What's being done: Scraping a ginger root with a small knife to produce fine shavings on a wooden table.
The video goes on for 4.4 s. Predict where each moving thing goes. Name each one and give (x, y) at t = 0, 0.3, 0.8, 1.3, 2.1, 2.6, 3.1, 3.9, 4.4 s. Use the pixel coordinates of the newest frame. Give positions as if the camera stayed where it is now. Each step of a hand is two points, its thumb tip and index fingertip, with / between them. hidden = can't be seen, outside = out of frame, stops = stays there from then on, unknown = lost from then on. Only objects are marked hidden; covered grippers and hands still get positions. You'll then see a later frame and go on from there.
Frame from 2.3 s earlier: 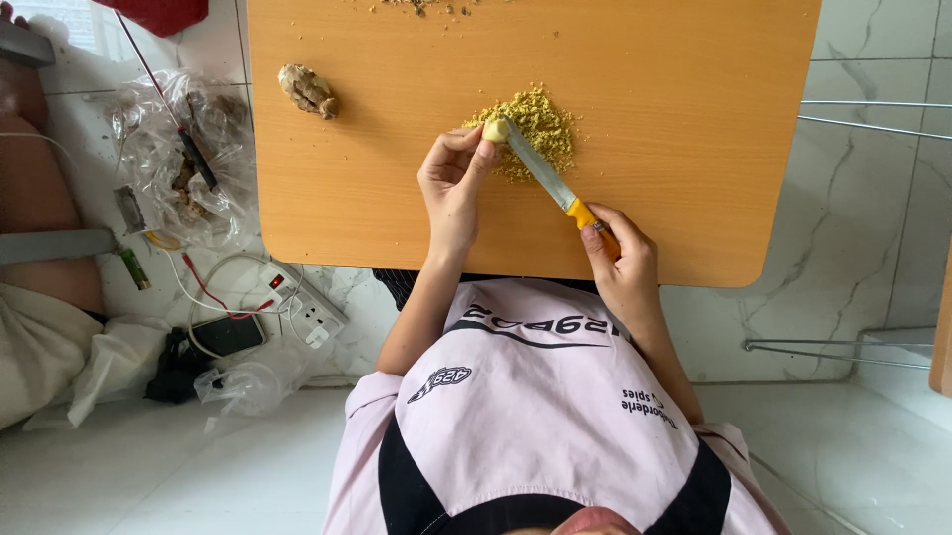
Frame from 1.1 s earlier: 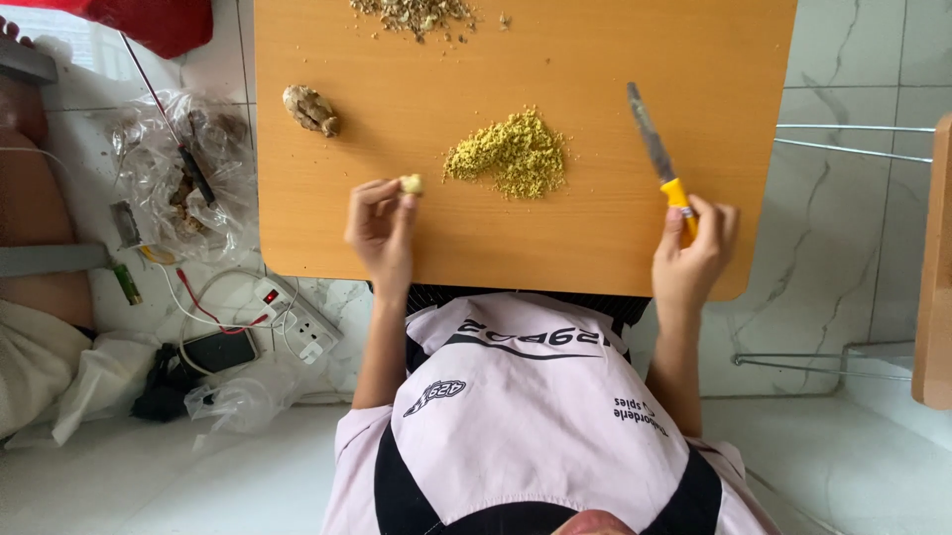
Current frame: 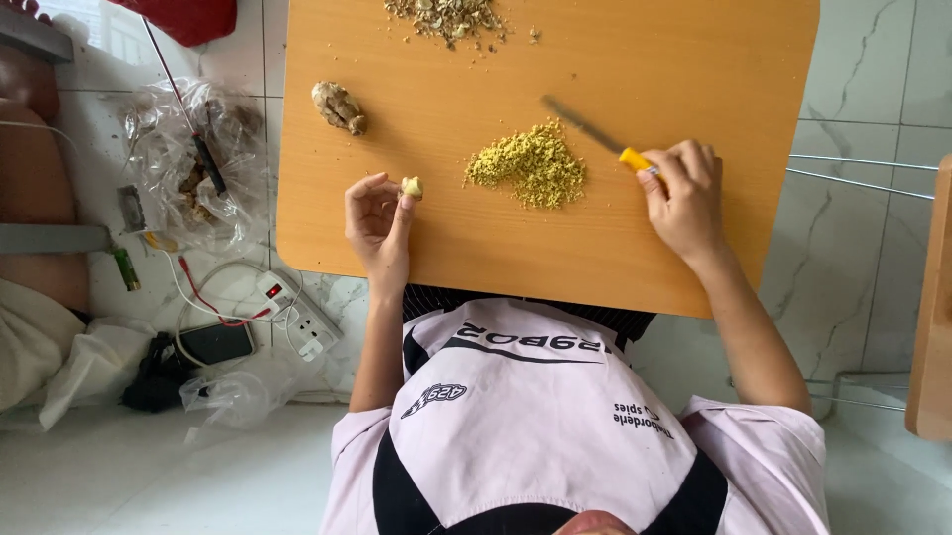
small knife with yellow handle: (616, 147) (623, 115) (594, 161) (652, 165) (613, 199) (565, 202) (584, 200) (507, 223) (557, 217)
right hand: (641, 170)/(644, 162) (650, 131)/(654, 123) (625, 169)/(623, 161) (675, 187)/(675, 175) (620, 228)/(629, 218) (574, 235)/(582, 220) (597, 233)/(605, 216) (527, 251)/(528, 239) (573, 249)/(578, 239)

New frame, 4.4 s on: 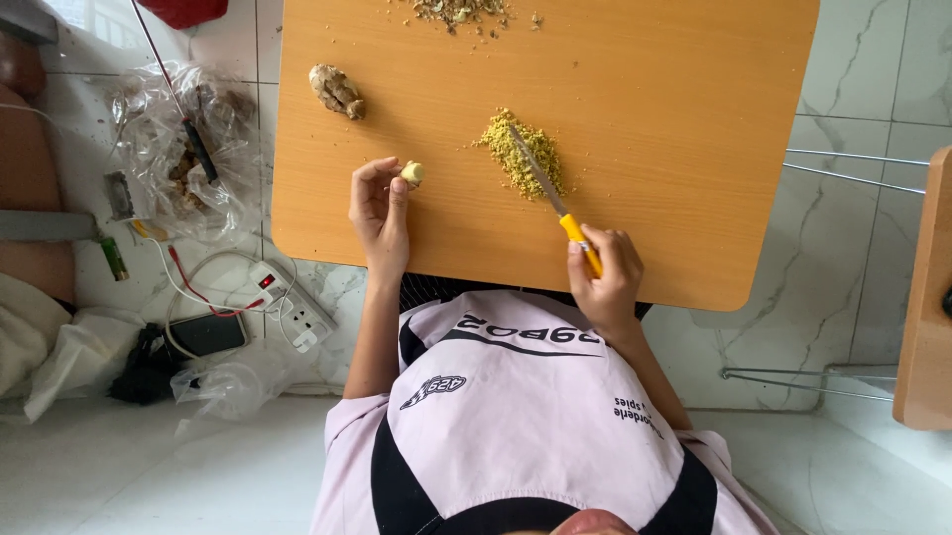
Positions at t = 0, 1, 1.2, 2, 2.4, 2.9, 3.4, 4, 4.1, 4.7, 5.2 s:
small knife with yellow handle: (559, 207) (563, 119) (576, 139) (592, 171) (573, 164) (570, 159) (571, 136) (575, 143) (577, 146) (577, 169) (561, 141)
small peeled ginger piece: (411, 174) (433, 172) (420, 166) (406, 140) stops
left hand: (400, 177)/(398, 160) (431, 176)/(421, 163) (422, 167)/(410, 156) (406, 149)/(401, 130) (487, 177)/(488, 163) (490, 166)/(487, 165) (496, 170)/(500, 169) (499, 166)/(501, 161) (498, 164)/(502, 159) (486, 158)/(497, 158) (477, 143)/(479, 145)
right hand: (574, 239)/(580, 229) (599, 109)/(594, 107) (607, 139)/(611, 133) (626, 176)/(617, 161) (608, 161)/(598, 152) (607, 148)/(604, 144) (615, 110)/(600, 115) (630, 124)/(608, 129) (621, 131)/(607, 134) (620, 170)/(612, 168) (602, 134)/(595, 131)

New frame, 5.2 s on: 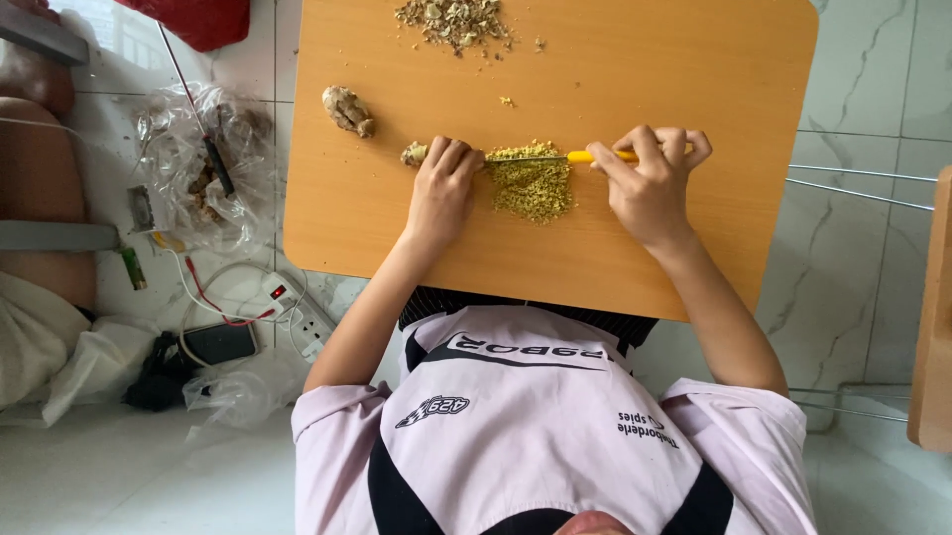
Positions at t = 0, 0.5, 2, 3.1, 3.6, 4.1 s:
small knife with yellow handle: (559, 158) (570, 138) (567, 163) (569, 179) (563, 182) (568, 203)
left hand: (478, 160)/(480, 162) (484, 170)/(493, 151) (485, 160)/(490, 162) (487, 168)/(491, 175) (486, 163)/(487, 171) (489, 208)/(488, 216)
right hand: (599, 151)/(592, 148) (607, 108)/(602, 115) (610, 160)/(601, 158) (601, 175)/(604, 176) (593, 183)/(598, 186) (604, 198)/(604, 196)

